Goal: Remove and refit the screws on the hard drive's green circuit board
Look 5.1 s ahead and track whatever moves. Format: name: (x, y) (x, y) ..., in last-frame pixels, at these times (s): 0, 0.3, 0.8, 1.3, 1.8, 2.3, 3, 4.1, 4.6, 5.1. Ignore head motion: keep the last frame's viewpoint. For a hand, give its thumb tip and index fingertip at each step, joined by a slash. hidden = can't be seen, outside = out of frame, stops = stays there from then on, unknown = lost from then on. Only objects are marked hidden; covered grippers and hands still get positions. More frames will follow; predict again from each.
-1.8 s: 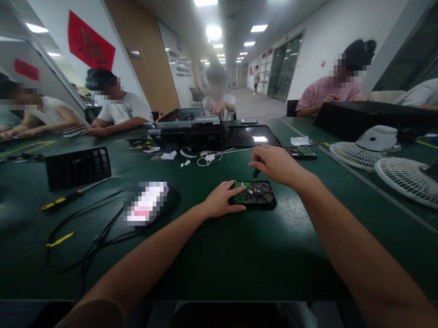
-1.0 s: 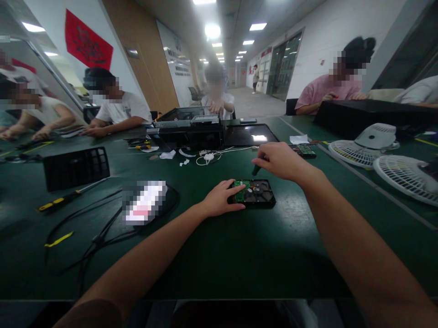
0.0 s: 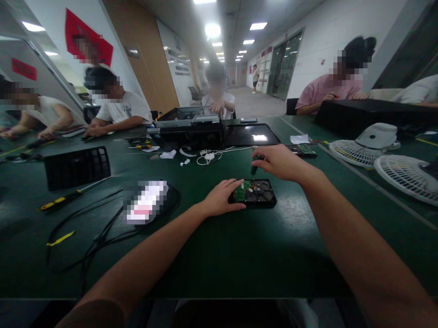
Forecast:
left hand: (245, 207)/(244, 179) (245, 208)/(244, 179) (238, 192)/(242, 180) (239, 195)/(244, 185) (239, 195)/(244, 184) (239, 195)/(240, 178) (230, 184)/(233, 181) (237, 189)/(232, 194) stops

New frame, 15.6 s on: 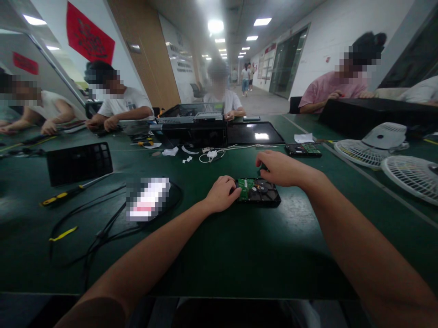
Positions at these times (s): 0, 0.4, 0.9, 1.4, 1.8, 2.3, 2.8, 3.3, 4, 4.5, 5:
right hand: (263, 170)/(258, 167) (264, 171)/(257, 168) (263, 170)/(255, 167) (259, 168)/(254, 165) (259, 168)/(254, 165) (258, 168)/(255, 164) (257, 169)/(257, 166) (255, 171)/(256, 166) (258, 168)/(254, 162) (260, 170)/(253, 164) (253, 172)/(255, 166)

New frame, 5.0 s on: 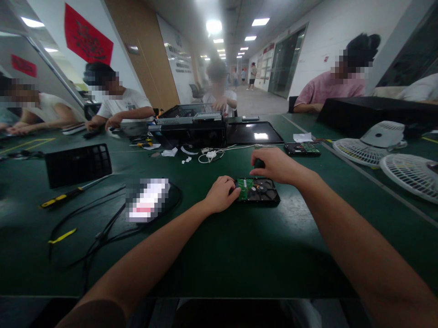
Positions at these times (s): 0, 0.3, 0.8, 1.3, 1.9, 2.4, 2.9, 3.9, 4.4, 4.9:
right hand: (252, 172)/(253, 166) (251, 168)/(251, 165) (251, 168)/(249, 164) (252, 165)/(251, 163) (256, 168)/(250, 157) (259, 171)/(256, 166) (257, 171)/(262, 166) (254, 166)/(257, 154) (251, 163)/(254, 154) (256, 160)/(260, 156)

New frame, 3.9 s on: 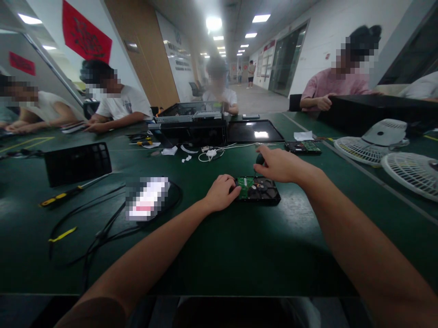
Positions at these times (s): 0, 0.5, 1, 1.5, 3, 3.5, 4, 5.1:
right hand: (254, 165)/(258, 152) (251, 161)/(255, 152) (256, 158)/(261, 154) (254, 162)/(254, 160) (256, 164)/(258, 162) (258, 164)/(258, 164) (259, 168)/(260, 165) (258, 168)/(262, 166)

